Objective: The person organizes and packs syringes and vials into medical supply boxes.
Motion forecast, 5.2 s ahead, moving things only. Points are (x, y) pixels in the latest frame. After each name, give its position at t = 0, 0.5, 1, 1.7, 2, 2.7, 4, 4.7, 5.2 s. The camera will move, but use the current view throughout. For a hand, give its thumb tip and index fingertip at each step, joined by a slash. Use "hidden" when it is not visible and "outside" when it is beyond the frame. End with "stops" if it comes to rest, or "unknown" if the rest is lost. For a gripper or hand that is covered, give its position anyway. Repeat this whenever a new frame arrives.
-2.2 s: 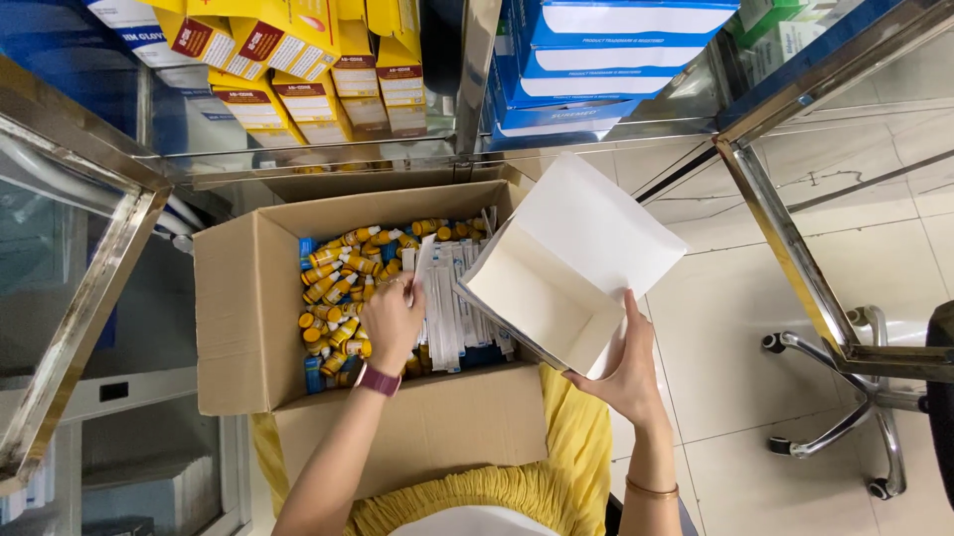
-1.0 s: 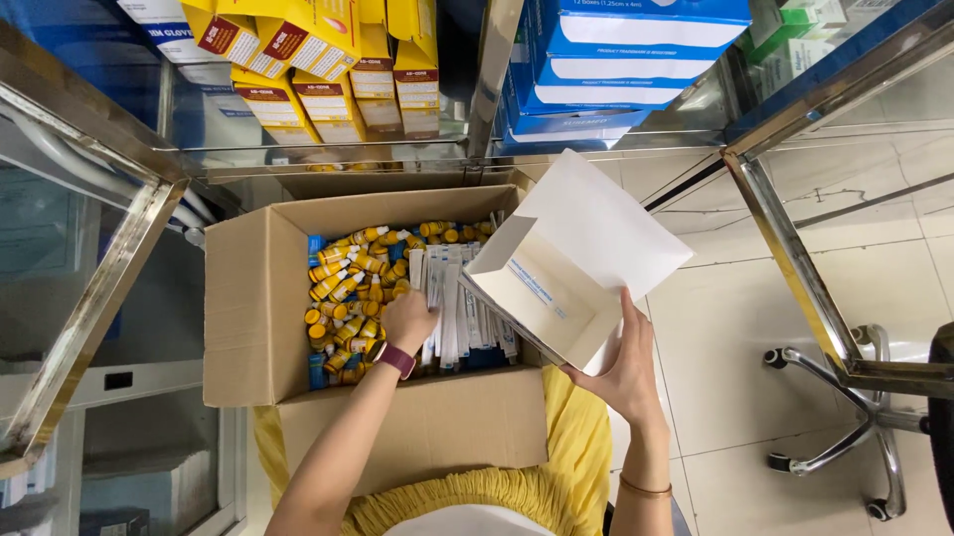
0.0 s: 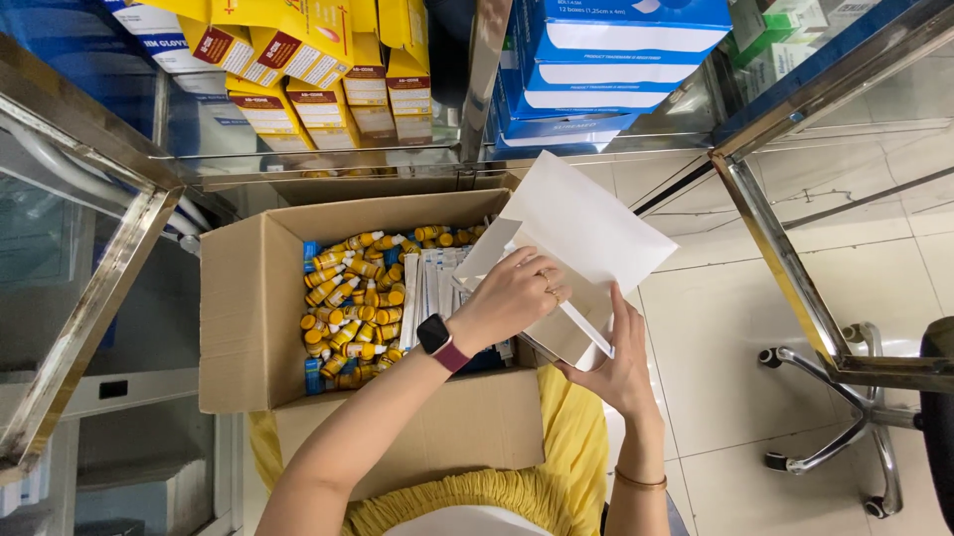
bunch of wrapped syringes: (566, 308) (515, 293) (534, 311) (525, 295) (526, 288) hidden hidden hidden hidden
wrapped syringe packet: hidden hidden hidden hidden (410, 283) (538, 299) (516, 279) (529, 282) (530, 284)
bunch of wrapped syringes: hidden hidden hidden hidden hidden hidden hidden (421, 290) (385, 232)
left hand: (547, 298)/(555, 292) (494, 276)/(491, 267) (495, 289)/(500, 297) (471, 243)/(468, 251) (425, 289)/(409, 293) (502, 290)/(511, 275) (503, 272)/(510, 263) (423, 297)/(415, 302) (402, 252)/(398, 250)

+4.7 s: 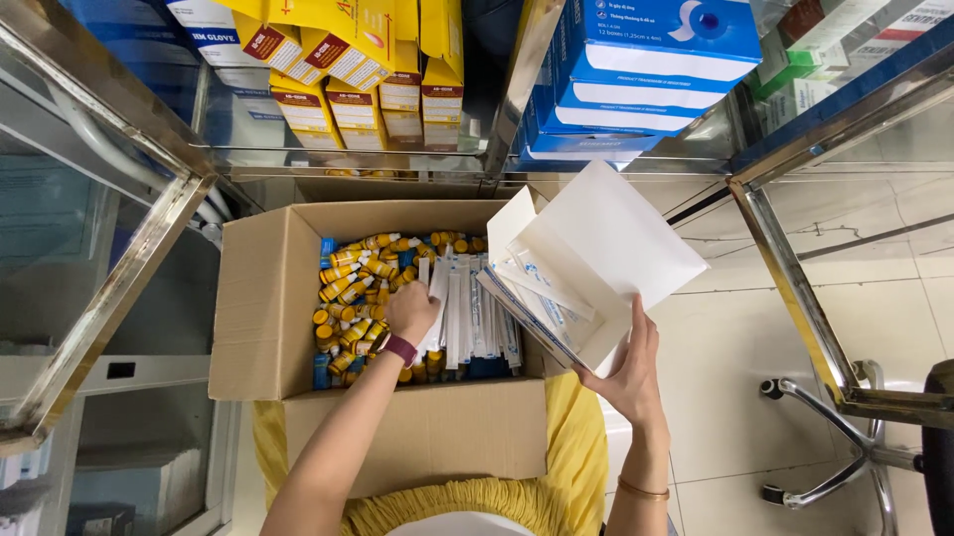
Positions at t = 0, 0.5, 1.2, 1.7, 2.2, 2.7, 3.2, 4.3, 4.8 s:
bunch of wrapped syringes: (432, 292) (406, 233) (552, 314) (540, 300) (540, 300) hidden hidden hidden hidden
wrapped syringe packet: hidden hidden hidden hidden (430, 300) (513, 289) (535, 297) hidden hidden
wrapped syringe packet: hidden hidden hidden hidden hidden hidden (436, 305) (556, 309) (537, 293)
left hand: (434, 299)/(426, 303) (420, 254)/(416, 251) (546, 301)/(543, 308) (461, 241)/(459, 247) (433, 314)/(416, 306) (489, 280)/(490, 274) (439, 274)/(433, 273) (529, 292)/(543, 262) (441, 320)/(423, 318)

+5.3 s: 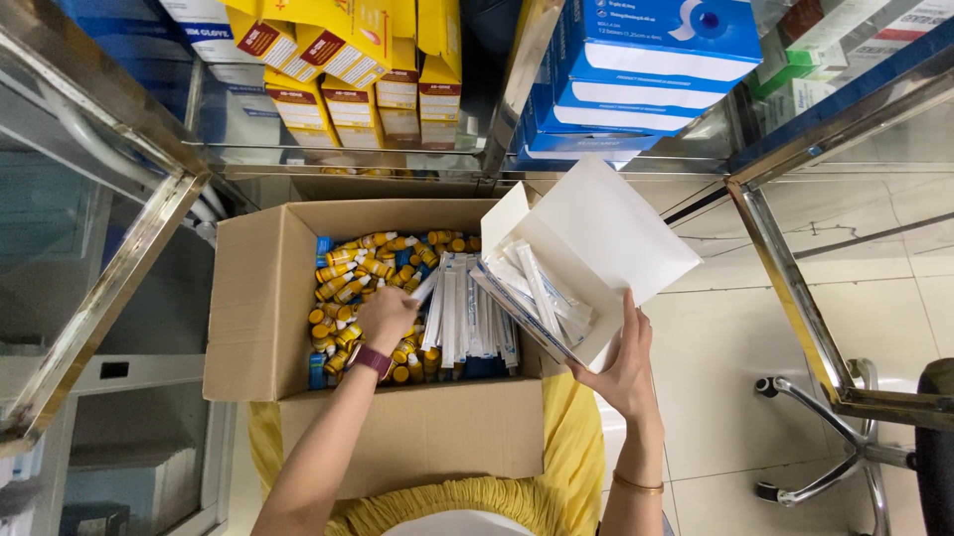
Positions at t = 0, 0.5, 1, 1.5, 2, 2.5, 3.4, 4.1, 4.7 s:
white flip-lid box: (575, 268) (574, 268) (566, 276) (432, 283) (356, 260) (379, 267) (350, 286) stops
wrapped syringe packet: (422, 290) (560, 314) (542, 307) hidden hidden hidden hidden hidden hidden
wrapped syringe packet: hidden hidden hidden hidden hidden (489, 282) (464, 251) (355, 298) hidden
left hand: (422, 307)/(416, 312) (511, 286)/(519, 282) (501, 273)/(497, 228) (370, 317)/(351, 271) (313, 301)/(310, 288) (326, 277)/(282, 272) (290, 267)/(266, 260) (286, 269)/(277, 280) (285, 270)/(276, 281)
right hand: (569, 365)/(631, 290) (567, 366)/(629, 289) (568, 366)/(626, 288) (501, 364)/(509, 261) (457, 305)/(471, 273) (443, 333)/(464, 288) (476, 280)/(475, 269) (391, 291)/(388, 274) (481, 266)/(485, 258)

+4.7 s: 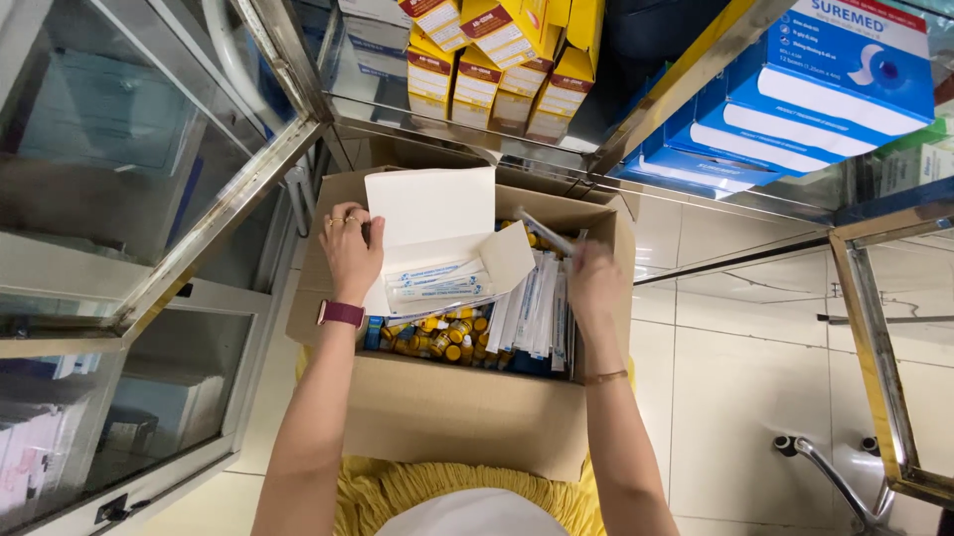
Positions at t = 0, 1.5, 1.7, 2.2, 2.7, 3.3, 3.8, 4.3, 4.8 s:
wrapped syringe packet: (549, 235) (439, 274) hidden hidden hidden hidden hidden hidden hidden
wrapped syringe packet: (560, 313) (555, 266) (520, 225) (441, 264) (438, 269) hidden hidden hidden hidden
bunch of wrapped syringes: hidden hidden hidden hidden (546, 298) (571, 260) (434, 270) stops
right hand: (570, 259)/(576, 252) (561, 281)/(567, 276) (540, 251)/(544, 241) (480, 252)/(477, 234) (525, 306)/(557, 291) (565, 273)/(576, 265) (457, 257)/(456, 251) (487, 256)/(490, 252) (553, 308)/(563, 300)

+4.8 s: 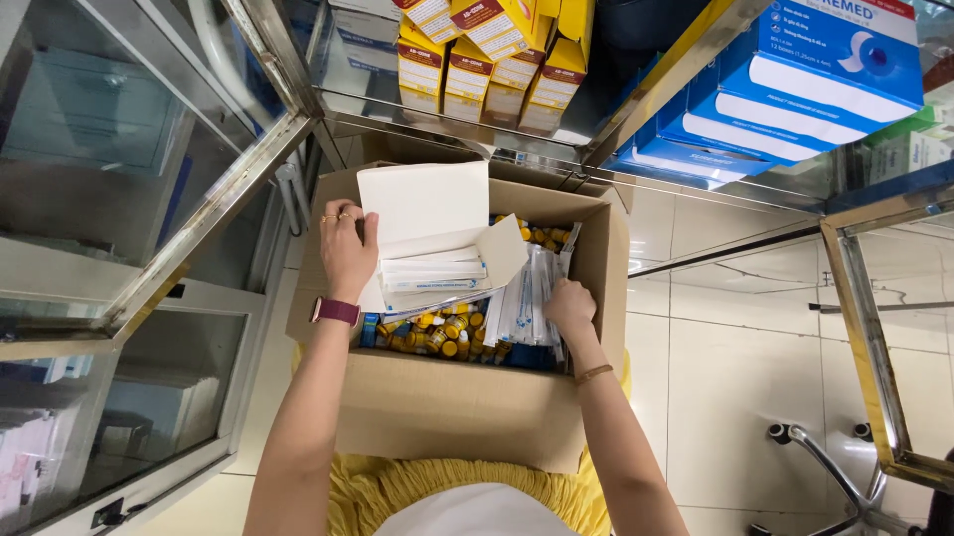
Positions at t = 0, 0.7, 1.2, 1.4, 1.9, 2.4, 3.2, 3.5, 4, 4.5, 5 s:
wrapped syringe packet: (556, 298) (427, 276) (434, 272) (434, 272) (434, 272) hidden hidden hidden hidden hidden hidden
wrapped syringe packet: hidden hidden (553, 297) (558, 291) (559, 280) (426, 274) (432, 278) (432, 278) hidden hidden hidden
wrapped syringe packet: hidden hidden hidden hidden hidden hidden (560, 286) (560, 279) (451, 265) (424, 279) (429, 270)
right hand: (550, 303)/(560, 295) (454, 284)/(447, 281) (555, 260)/(554, 260) (562, 294)/(564, 293) (562, 273)/(570, 273) (450, 268)/(429, 254) (558, 286)/(561, 287) (556, 288)/(557, 287) (486, 270)/(490, 267) (448, 263)/(459, 259) (546, 273)/(573, 243)

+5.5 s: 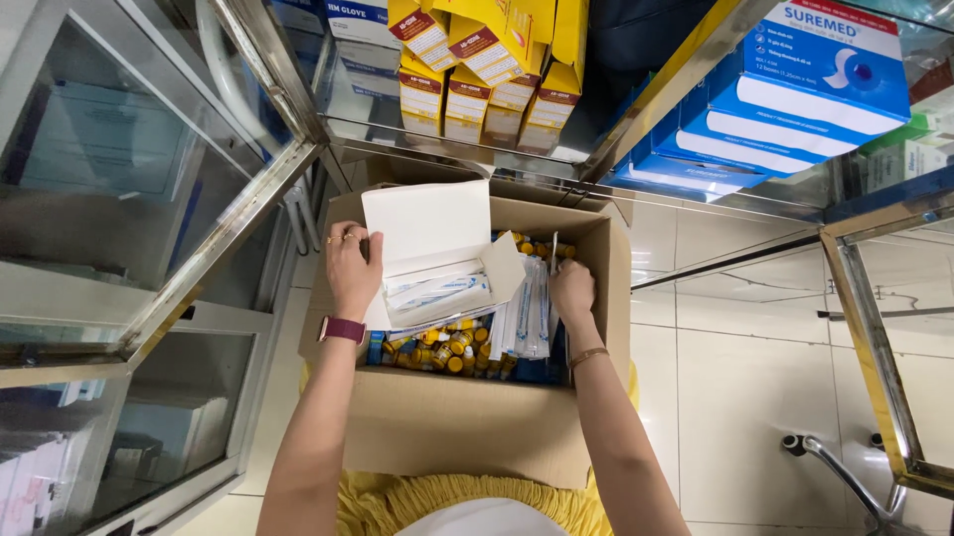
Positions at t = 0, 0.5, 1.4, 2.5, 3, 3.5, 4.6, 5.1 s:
wrapped syringe packet: (555, 268) (588, 270) (439, 287) (439, 287) hidden hidden hidden hidden
wrapped syringe packet: hidden (563, 269) hidden (596, 236) (506, 272) (440, 292) hidden hidden
wrapped syringe packet: hidden hidden hidden hidden hidden (542, 309) (592, 261) (502, 255)
right hand: (555, 275)/(561, 274) (613, 244)/(615, 252) (537, 253)/(542, 243) (597, 228)/(599, 230) (525, 252)/(511, 256) (549, 284)/(550, 287) (602, 258)/(601, 251) (516, 244)/(511, 248)

